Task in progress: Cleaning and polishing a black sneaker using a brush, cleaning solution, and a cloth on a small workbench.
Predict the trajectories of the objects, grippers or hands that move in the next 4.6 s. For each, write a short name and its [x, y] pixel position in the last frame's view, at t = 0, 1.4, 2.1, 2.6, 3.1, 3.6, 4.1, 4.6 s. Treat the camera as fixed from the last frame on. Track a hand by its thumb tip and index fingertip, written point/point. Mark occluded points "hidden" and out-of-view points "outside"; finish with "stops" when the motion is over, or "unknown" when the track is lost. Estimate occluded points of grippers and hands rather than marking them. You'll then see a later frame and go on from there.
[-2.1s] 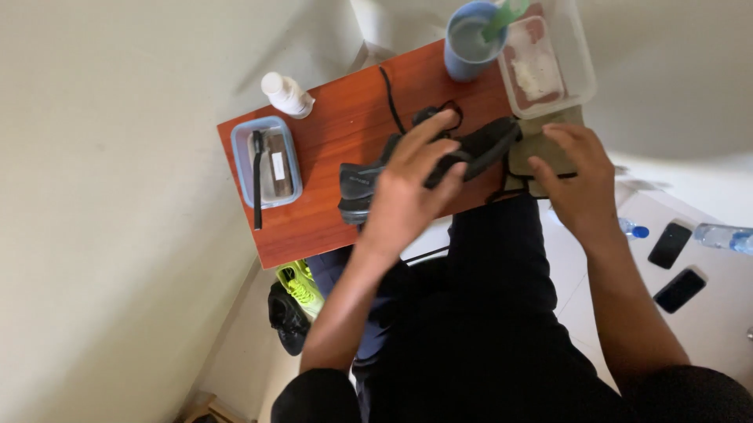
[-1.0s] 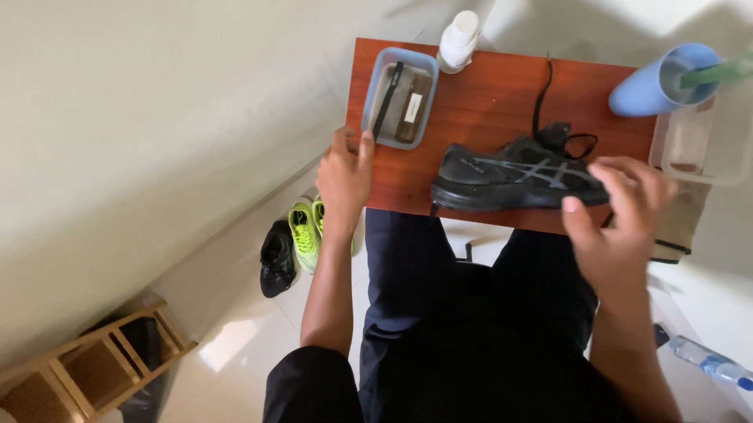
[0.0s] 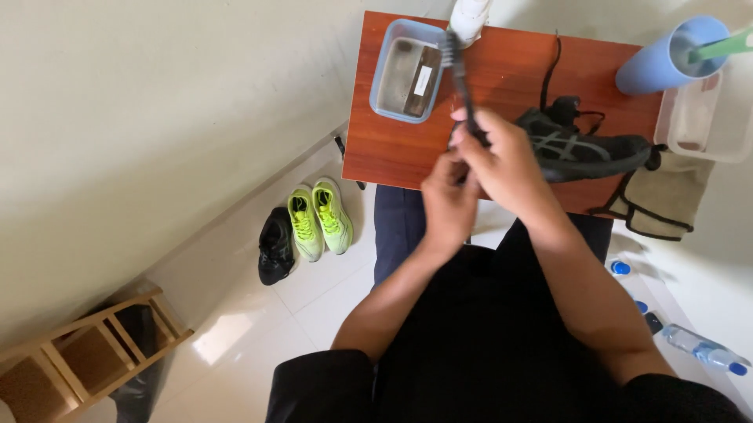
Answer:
black sneaker with grey stripes: [558, 147] [558, 147] [558, 147] [547, 149] [554, 122] [555, 119] [563, 123] [564, 126]
black long-handled brush: [462, 92] [701, 105] outside [741, 134] [552, 159] [545, 166] [547, 176] [583, 171]
left hand: [479, 166]/[475, 154] [660, 167]/[673, 144] [668, 174]/[687, 142] [477, 183]/[500, 111] [511, 182]/[489, 137] [508, 187]/[489, 165] [508, 199]/[502, 152] [500, 205]/[517, 153]
right hand: [457, 133]/[457, 114] [701, 131]/[705, 119] outside outside/[726, 147] [525, 154]/[561, 162] [511, 166]/[548, 173] [509, 179]/[545, 189] [549, 167]/[581, 182]

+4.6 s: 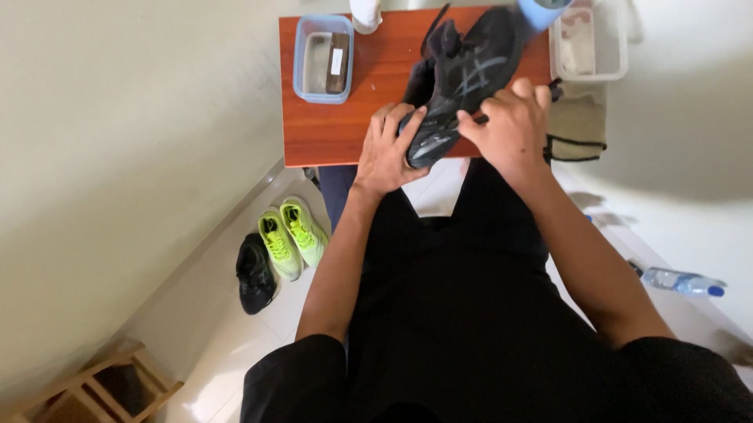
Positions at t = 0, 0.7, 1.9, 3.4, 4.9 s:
black sneaker with grey stripes: [465, 81] [459, 78] [454, 88] [455, 82] [450, 90]
black long-handled brush: [488, 114] [478, 141] [483, 126] [482, 117] [496, 132]
right hand: [456, 114]/[488, 122] [447, 135]/[482, 147] [444, 121]/[466, 135] [451, 112]/[468, 131] [472, 124]/[485, 147]

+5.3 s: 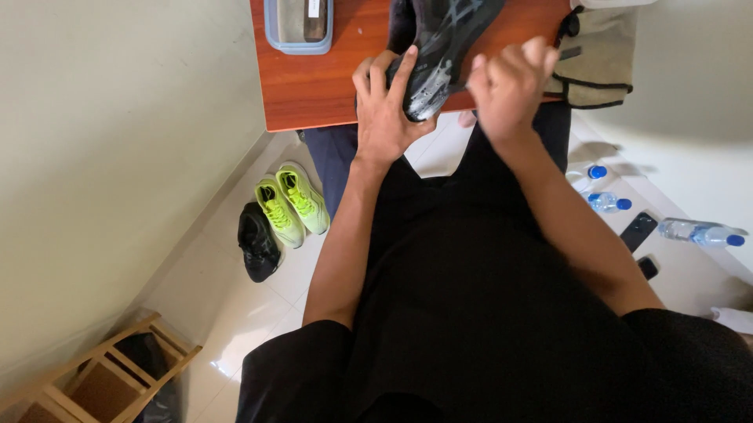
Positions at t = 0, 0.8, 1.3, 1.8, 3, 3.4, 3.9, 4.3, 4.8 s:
black sneaker with grey stripes: [445, 32] [444, 35] [441, 39] [441, 40] [439, 41] [431, 39] [427, 35] [433, 31] [433, 29]
black long-handled brush: [500, 73] [490, 77] [497, 60] [512, 49] [497, 58] [494, 58] [503, 56] stops
left hand: [438, 109]/[412, 48] [442, 105]/[417, 53] [449, 117]/[411, 58] [439, 116]/[410, 58] [436, 114]/[411, 50] [436, 113]/[402, 48] stops
right hand: [483, 59]/[496, 88] [451, 73]/[473, 98] [448, 61]/[472, 81] [478, 35]/[492, 62] [462, 54]/[485, 77] [461, 56]/[484, 81] [485, 35]/[501, 68] [472, 47]/[494, 75] [468, 51]/[491, 76]

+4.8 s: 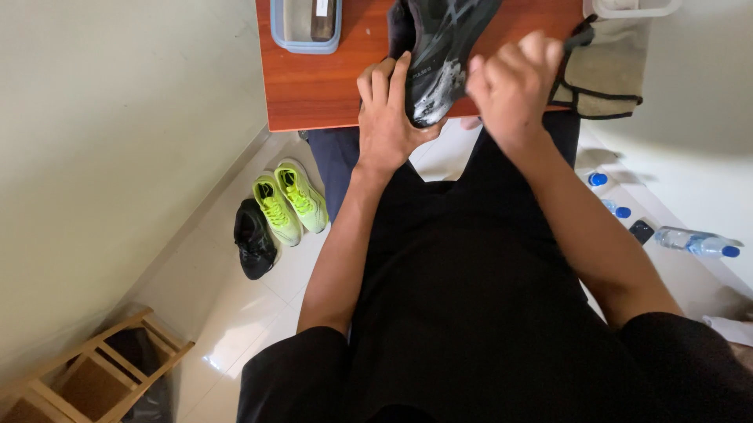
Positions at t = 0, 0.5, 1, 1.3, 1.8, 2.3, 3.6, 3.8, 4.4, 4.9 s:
black long-handled brush: [515, 68] [514, 54] [504, 60] [524, 46] [505, 62] [528, 49] [504, 88] [537, 60] [514, 57] [523, 54]
left hand: [450, 117]/[406, 53] [451, 120]/[405, 62] [447, 118]/[404, 61] [455, 119]/[411, 60] [447, 119]/[418, 58] [469, 120]/[420, 55] [443, 123]/[416, 57] [455, 117]/[415, 56] [448, 119]/[418, 55] [446, 115]/[408, 52]
right hand: [479, 57]/[501, 83] [468, 40]/[489, 62] [460, 47]/[481, 75] [482, 35]/[501, 59] [462, 55]/[486, 78] [503, 34]/[514, 63] [456, 82]/[478, 103] [489, 46]/[507, 78] [471, 51]/[491, 74] [495, 36]/[507, 67]

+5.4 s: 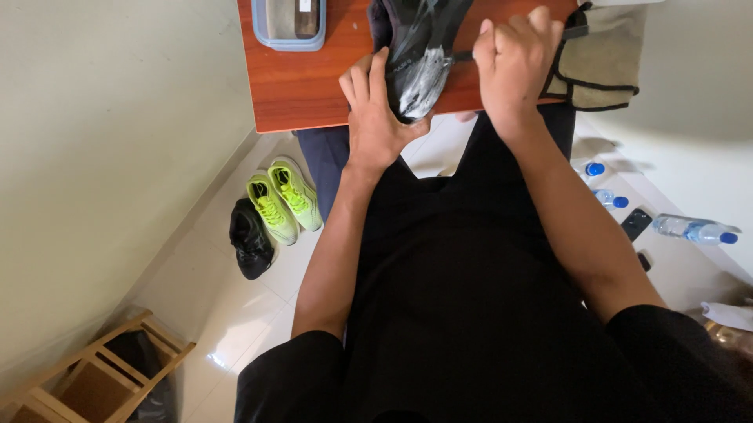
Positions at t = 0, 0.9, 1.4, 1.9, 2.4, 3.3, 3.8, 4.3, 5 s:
black sneaker with grey stripes: [424, 32] [421, 24] [441, 30] [441, 31] [442, 30] [446, 26] [441, 30] [426, 31] [423, 32]
black long-handled brush: [513, 46] [505, 48] [508, 53] [522, 37] [516, 31] [520, 53] [507, 59] [500, 53] [511, 47]
left hand: [430, 114]/[384, 47] [431, 109]/[386, 37] [442, 111]/[413, 44] [464, 111]/[416, 42] [465, 109]/[413, 42] [449, 110]/[419, 44] [444, 111]/[411, 43] [431, 108]/[391, 40] [432, 106]/[386, 41]
right hand: [487, 23]/[501, 60] [447, 50]/[470, 69] [456, 52]/[479, 73] [485, 23]/[506, 52] [486, 13]/[502, 43] [470, 45]/[491, 71] [458, 58]/[484, 82] [461, 51]/[488, 76] [478, 32]/[501, 59]

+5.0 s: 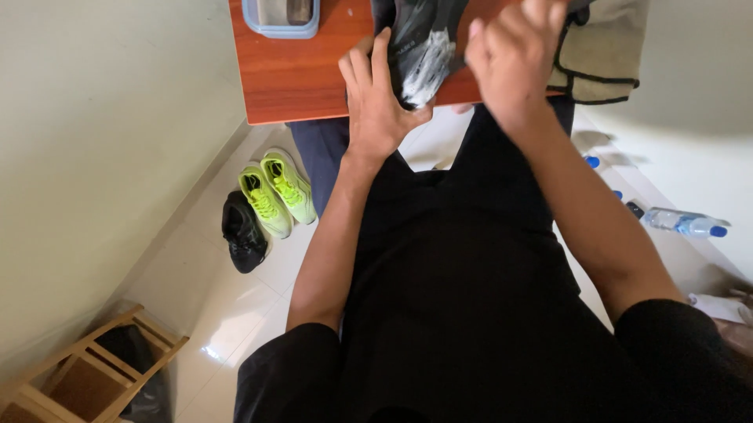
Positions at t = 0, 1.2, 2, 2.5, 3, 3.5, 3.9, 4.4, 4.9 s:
black sneaker with grey stripes: [421, 24] [426, 27] [437, 19] [440, 18] [429, 13] outside stops
black long-handled brush: [512, 41] [495, 55] [529, 21] [506, 40] [499, 31] [503, 31] outside hidden hidden
left hand: [429, 101]/[384, 32] [443, 98]/[389, 31] [441, 103]/[404, 35] [453, 104]/[409, 36] [434, 99]/[395, 32] [431, 97]/[360, 22] [524, 20]/outside [561, 85]/[570, 68] [556, 53]/[564, 62]
right hand: [479, 25]/[501, 53] [446, 60]/[473, 82] [479, 18]/[493, 46] [453, 35]/[476, 60] [453, 24]/[479, 53] [494, 17]/[500, 23] outside unknown

